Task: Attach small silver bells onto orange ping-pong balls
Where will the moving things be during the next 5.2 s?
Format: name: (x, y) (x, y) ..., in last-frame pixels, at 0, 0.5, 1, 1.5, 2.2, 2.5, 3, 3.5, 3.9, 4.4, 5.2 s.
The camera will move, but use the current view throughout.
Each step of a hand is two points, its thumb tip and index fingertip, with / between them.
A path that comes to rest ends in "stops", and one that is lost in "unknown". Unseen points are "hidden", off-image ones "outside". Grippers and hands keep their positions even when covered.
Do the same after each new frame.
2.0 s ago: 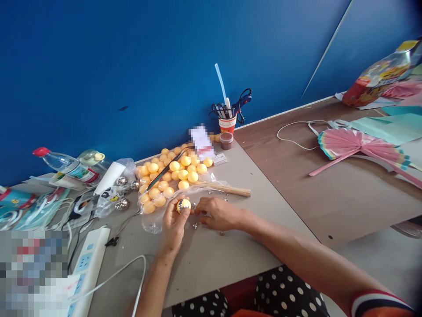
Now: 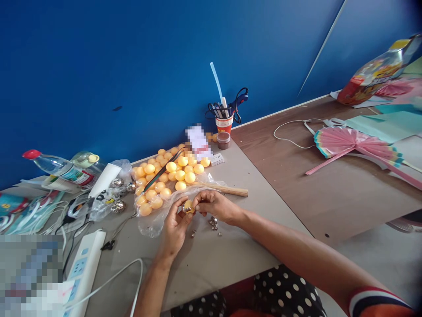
small silver bell: (193, 235) (193, 235) (193, 235) (193, 235) (193, 235) (193, 235) (193, 235) (193, 220) (193, 209) (195, 206) hidden
right hand: (194, 210)/(195, 210) (194, 209)/(195, 209) (197, 210)/(196, 211) (200, 211)/(197, 210) (199, 211)/(197, 210) (198, 211)/(198, 209) (198, 218)/(196, 218) (196, 234)/(196, 236) (198, 211)/(196, 214) stops

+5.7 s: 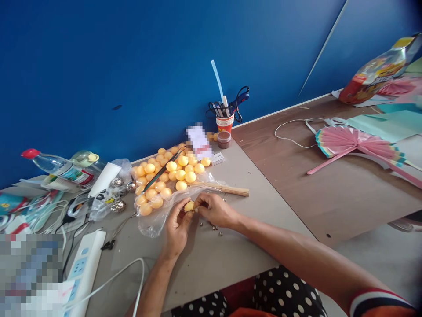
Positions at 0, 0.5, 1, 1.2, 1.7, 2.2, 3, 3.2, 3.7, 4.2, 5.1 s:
small silver bell: (201, 225) (201, 225) hidden hidden hidden hidden (193, 210) (193, 210) (193, 208) (193, 208) hidden
left hand: (191, 211)/(188, 200) (193, 210)/(190, 200) (184, 208)/(180, 197) (185, 207)/(181, 198) (187, 207)/(184, 199) (186, 207)/(182, 199) (188, 208)/(185, 200) (188, 209)/(185, 200) (189, 209)/(186, 200) (192, 211)/(189, 200) (193, 212)/(190, 202)
right hand: (200, 210)/(198, 210) (201, 207)/(201, 207) (199, 222)/(196, 222) (203, 230)/(199, 232) (200, 229)/(199, 231) (200, 218)/(197, 220) (198, 211)/(195, 210) (198, 211)/(195, 211) (195, 210)/(195, 210) (193, 210)/(196, 210) (197, 210)/(198, 210)

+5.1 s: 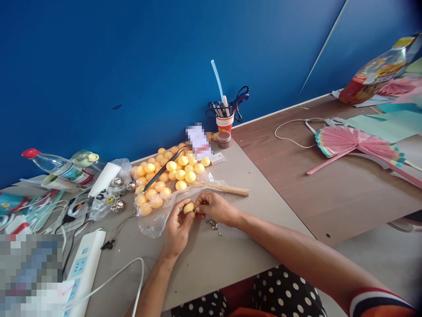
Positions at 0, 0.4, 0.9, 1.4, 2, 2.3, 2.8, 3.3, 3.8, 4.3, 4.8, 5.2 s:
right hand: (197, 210)/(198, 210) (196, 210)/(198, 210) (198, 207)/(201, 207) (214, 220)/(206, 221) (207, 207)/(201, 213) (207, 203)/(200, 206) (198, 207)/(197, 208) (196, 211)/(196, 210) (198, 210)/(198, 211) (199, 209)/(201, 208) (199, 207)/(201, 208) (207, 216)/(202, 216)

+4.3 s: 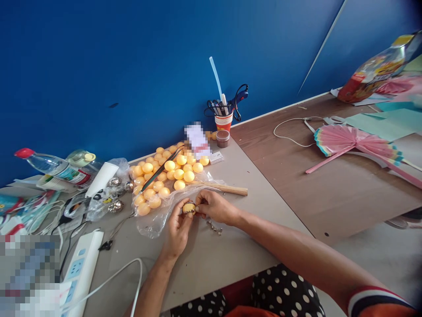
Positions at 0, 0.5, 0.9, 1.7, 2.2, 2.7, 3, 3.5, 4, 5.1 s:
right hand: (197, 209)/(199, 208) (198, 207)/(200, 208) (206, 216)/(201, 216) (205, 208)/(203, 209) (208, 209)/(205, 209) (207, 211)/(204, 210) (207, 208)/(204, 211) (197, 207)/(198, 208) (198, 206)/(197, 207) (194, 210)/(197, 210)

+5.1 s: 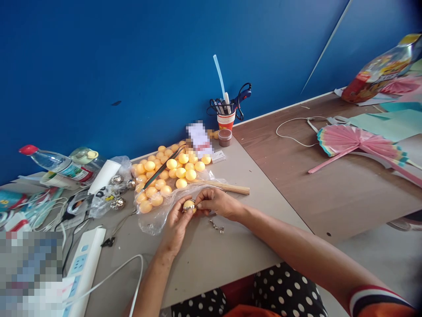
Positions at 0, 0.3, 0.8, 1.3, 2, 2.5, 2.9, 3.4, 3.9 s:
small silver bell: hidden hidden hidden (210, 213) hidden hidden hidden (199, 196) (197, 196)
right hand: (196, 207)/(198, 208) (197, 208)/(200, 208) (199, 208)/(201, 207) (202, 191)/(205, 191) (203, 201)/(201, 207) (212, 215)/(207, 209) (212, 205)/(209, 210) (202, 197)/(203, 197) (202, 199)/(197, 198)

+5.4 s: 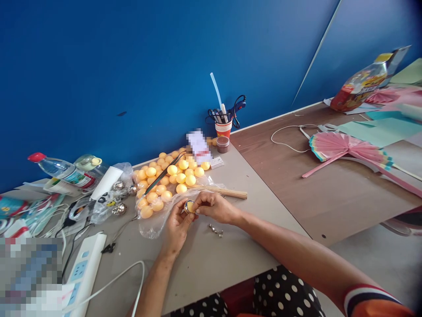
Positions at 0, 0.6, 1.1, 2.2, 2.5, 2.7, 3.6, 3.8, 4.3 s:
right hand: (196, 212)/(196, 211) (198, 213)/(197, 213) (199, 214)/(198, 214) (201, 215)/(200, 213) (203, 215)/(201, 213) (201, 212)/(200, 211) (221, 210)/(215, 210) (217, 210)/(214, 210) (213, 205)/(213, 205)

